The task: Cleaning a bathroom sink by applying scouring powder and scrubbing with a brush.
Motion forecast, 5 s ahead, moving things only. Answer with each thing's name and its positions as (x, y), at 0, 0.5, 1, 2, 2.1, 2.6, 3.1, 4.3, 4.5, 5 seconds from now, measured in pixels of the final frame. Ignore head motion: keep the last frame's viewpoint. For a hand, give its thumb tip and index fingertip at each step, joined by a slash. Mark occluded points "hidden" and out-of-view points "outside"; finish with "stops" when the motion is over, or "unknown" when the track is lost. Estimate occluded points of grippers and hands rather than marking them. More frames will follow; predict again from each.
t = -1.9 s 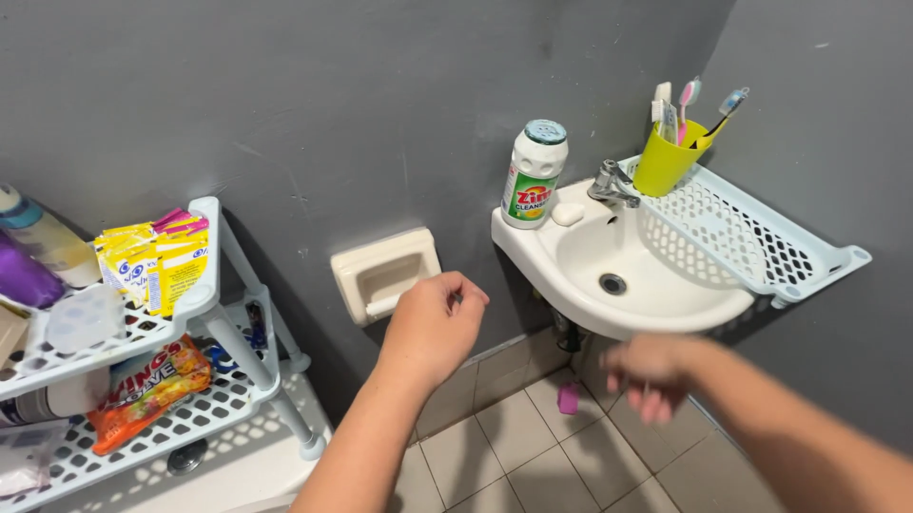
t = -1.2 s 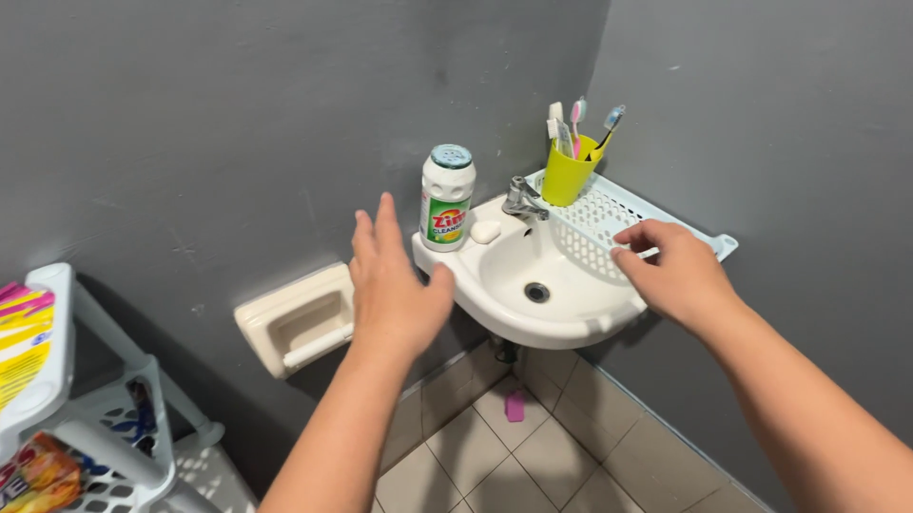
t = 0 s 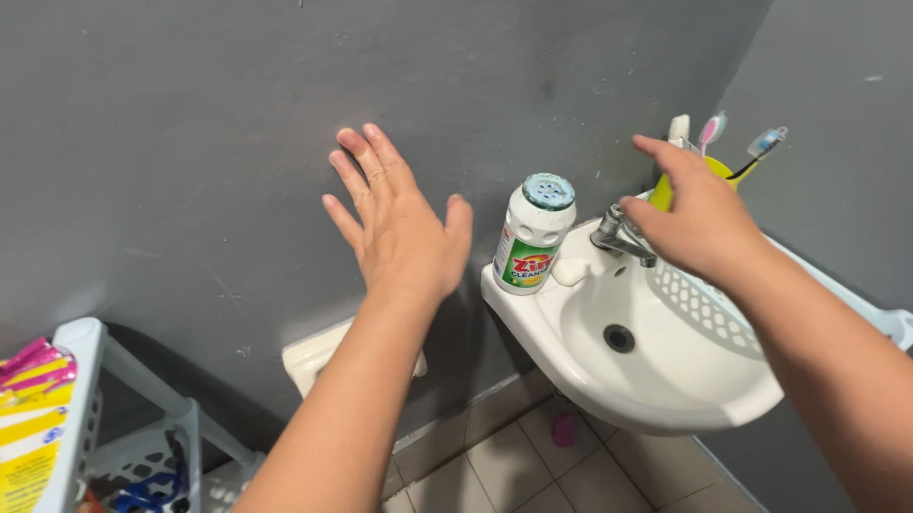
white Zim cleanser bottle with green label: (534, 235) (534, 235) (553, 211) (587, 199) (564, 225) (589, 265) (630, 249) (654, 217) (655, 211) (589, 210)
small white soap bar: (572, 271) (572, 271) (572, 271) (572, 271) (572, 271) (572, 271) hidden (570, 241) (552, 245) (495, 258)
left hand: (460, 204)/(362, 130) (434, 221)/(370, 118) (477, 226)/(400, 142) (561, 319)/(521, 283) (572, 308)/(511, 265) (625, 296)/(558, 280) (663, 298)/(594, 265) (571, 264)/(560, 230) (568, 265)/(556, 245) (501, 276)/(474, 253)
right hand: (628, 207)/(643, 142) (549, 233)/(606, 156) (533, 232)/(571, 191) (562, 226)/(584, 176) (550, 254)/(564, 200) (594, 315)/(573, 247) (634, 299)/(602, 256) (635, 254)/(630, 208) (638, 249)/(631, 203) (570, 254)/(556, 198)

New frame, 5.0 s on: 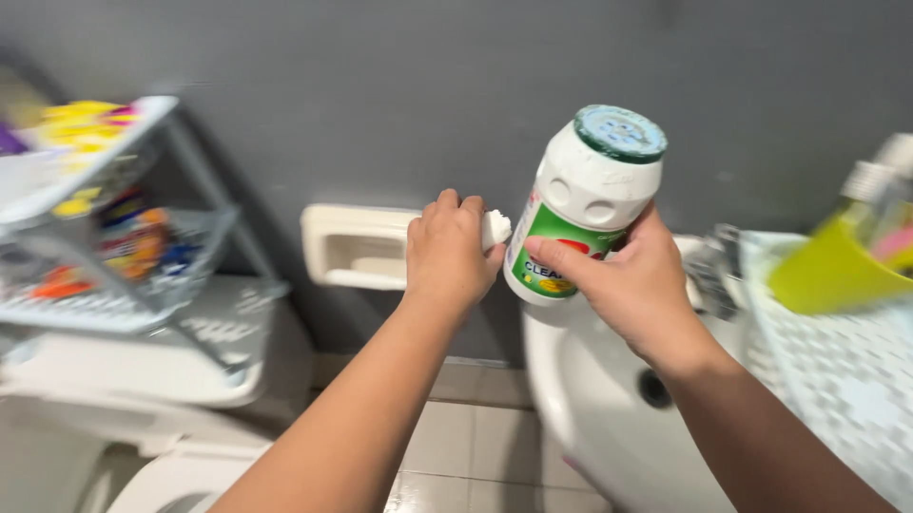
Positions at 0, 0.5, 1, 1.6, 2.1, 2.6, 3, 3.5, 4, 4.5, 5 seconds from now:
white Zim cleanser bottle with green label: (583, 208) (364, 194) (224, 207) (194, 228) (187, 199) (213, 201) (263, 188) (525, 219) (839, 261) outside outside
small white soap bar: (494, 228) (182, 161) outside (31, 185) hidden hidden hidden outside stops
lime green cup of toothbrushes and toothpaste: (846, 261) (846, 261) (846, 261) (846, 261) (846, 261) (846, 261) (846, 261) (846, 261) (846, 261) (846, 261) (848, 224)
left hand: (497, 252)/(481, 215) (236, 183)/(167, 123) (21, 144)/outside (67, 200)/(32, 174) (109, 193)/(77, 145) (139, 184)/(74, 137) (65, 56)/outside (455, 172)/(443, 124) (702, 236)/(678, 251) (799, 282)/(831, 222) (803, 275)/(825, 241)
right hand: (537, 248)/(566, 183) (316, 233)/(353, 176) (176, 252)/(219, 192) (140, 268)/(195, 210) (131, 239)/(197, 181) (152, 240)/(226, 181) (201, 228)/(271, 168) (461, 251)/(502, 197) (749, 276)/(795, 230) (865, 315)/outside (845, 313)/outside

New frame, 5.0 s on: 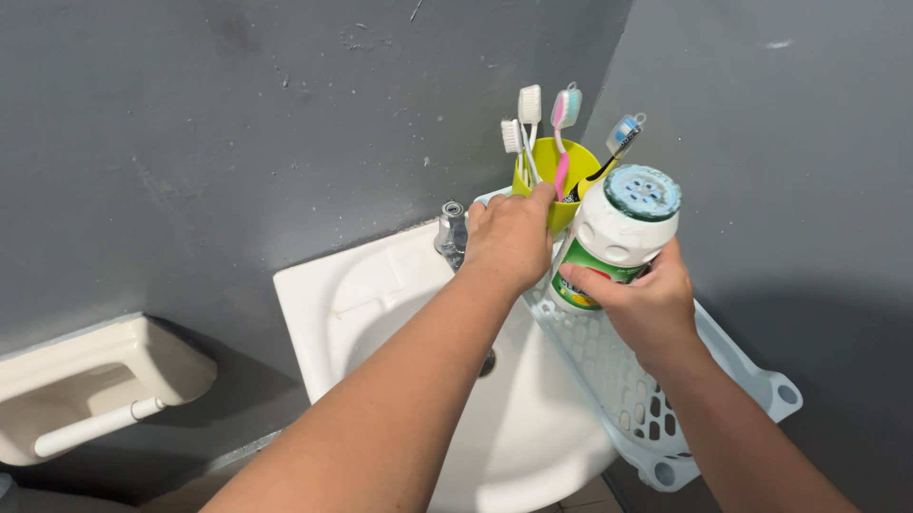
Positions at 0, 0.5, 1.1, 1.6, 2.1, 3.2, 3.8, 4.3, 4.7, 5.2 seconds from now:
white Zim cleanser bottle with green label: (615, 239) (607, 242) (589, 245) (593, 204) outside hidden hidden hidden hidden hidden
lime green cup of toothbrushes and toothpaste: (553, 185) (556, 194) (503, 139) (188, 249) outside hidden hidden hidden hidden hidden
left hand: (542, 238)/(548, 201) (543, 229)/(539, 207) (500, 197)/(475, 180) (259, 280)/(169, 282) outside unknown
right hand: (569, 271)/(614, 211) (561, 275)/(607, 218) (544, 273)/(595, 219) (546, 234)/(606, 188) outside unknown

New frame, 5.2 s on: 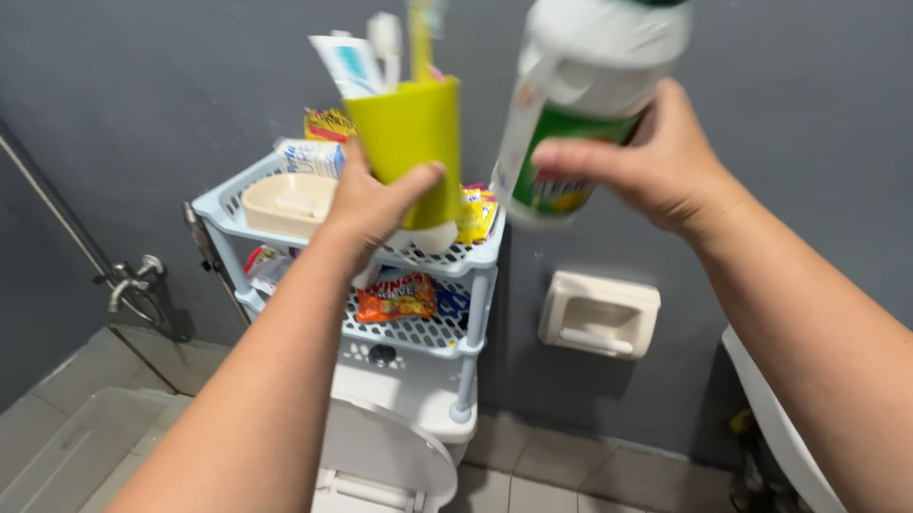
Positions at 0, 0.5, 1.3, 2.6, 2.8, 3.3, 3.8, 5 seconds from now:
white Zim cleanser bottle with green label: (585, 100) (630, 158) (603, 170) (583, 199) (614, 220) (879, 370) outside outside
lime green cup of toothbrushes and toothpaste: (411, 151) (442, 173) (463, 190) (452, 196) (445, 210) stops
left hand: (440, 174)/(401, 135) (460, 182)/(450, 177) (489, 217)/(423, 174) (468, 241)/(394, 194) (548, 265)/(523, 232) (788, 405)/(786, 371) outside outside
right hand: (540, 196)/(531, 113) (590, 190)/(615, 130) (567, 210)/(586, 145) (543, 242)/(586, 168) (571, 263)/(614, 195) (830, 381)/(875, 338) outside outside

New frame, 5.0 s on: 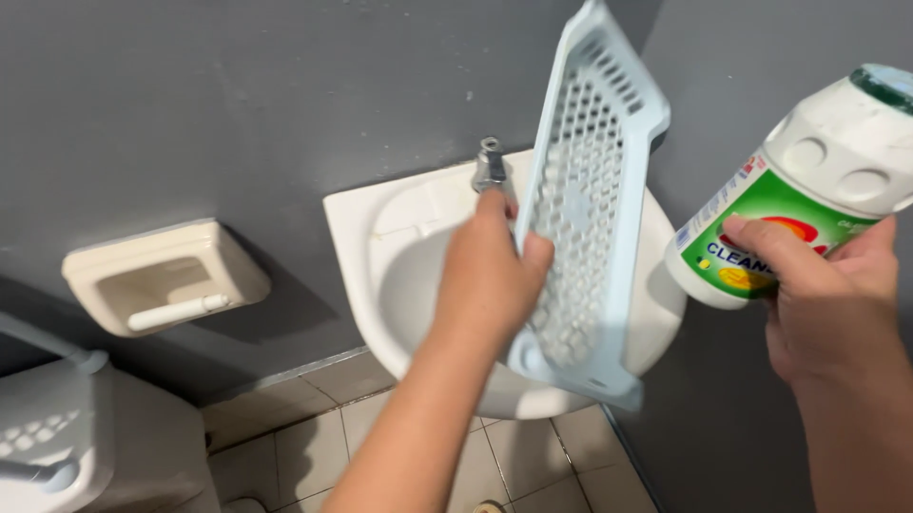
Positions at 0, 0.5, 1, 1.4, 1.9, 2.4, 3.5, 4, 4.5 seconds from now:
white Zim cleanser bottle with green label: (792, 192) (754, 209) (680, 135) (649, 143) (647, 126) stops
light blue perforated plastic tray: (585, 211) (475, 121) (473, 119) (445, 173) (319, 241) (67, 317) outside outside outside
left hand: (537, 236)/(511, 215) (397, 141)/(385, 94) (363, 201)/(364, 147) (355, 238)/(355, 198) (211, 336)/(217, 284) outside outside outside outside
right hand: (737, 229)/(806, 164) (700, 232)/(762, 198) (630, 164)/(691, 125) (607, 169)/(671, 129) (632, 164)/(673, 142) (465, 126)/(486, 105) outside outside outside

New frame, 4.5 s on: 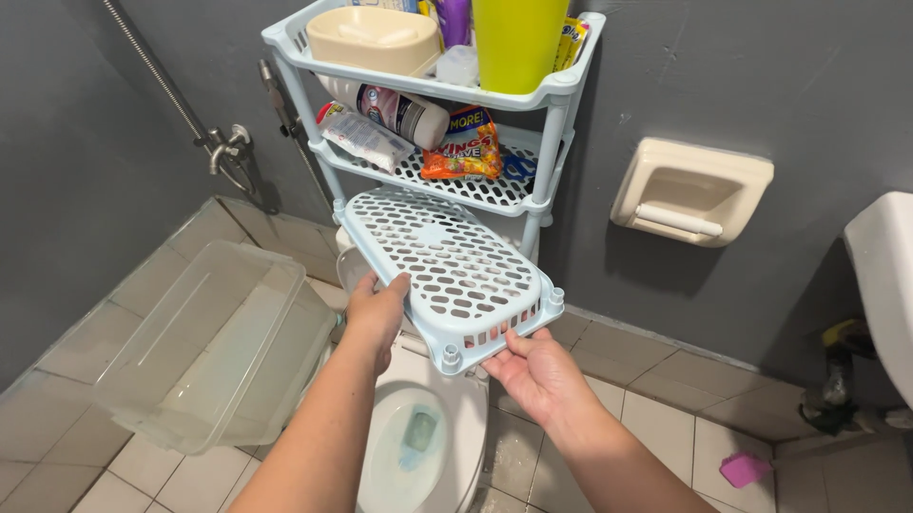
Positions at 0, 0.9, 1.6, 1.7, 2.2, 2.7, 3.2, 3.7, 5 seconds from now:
left hand: (402, 276)/(389, 269) (415, 262)/(382, 252) (439, 306)/(444, 315) (441, 311)/(446, 323) (468, 362)/(473, 374) (594, 376)/(608, 382) (901, 356)/outside outside outside
right hand: (509, 330)/(512, 303) (478, 313)/(463, 319) (466, 348)/(462, 335) (468, 355)/(473, 344) (511, 397)/(517, 381) (632, 399)/(620, 378) outside outside outside

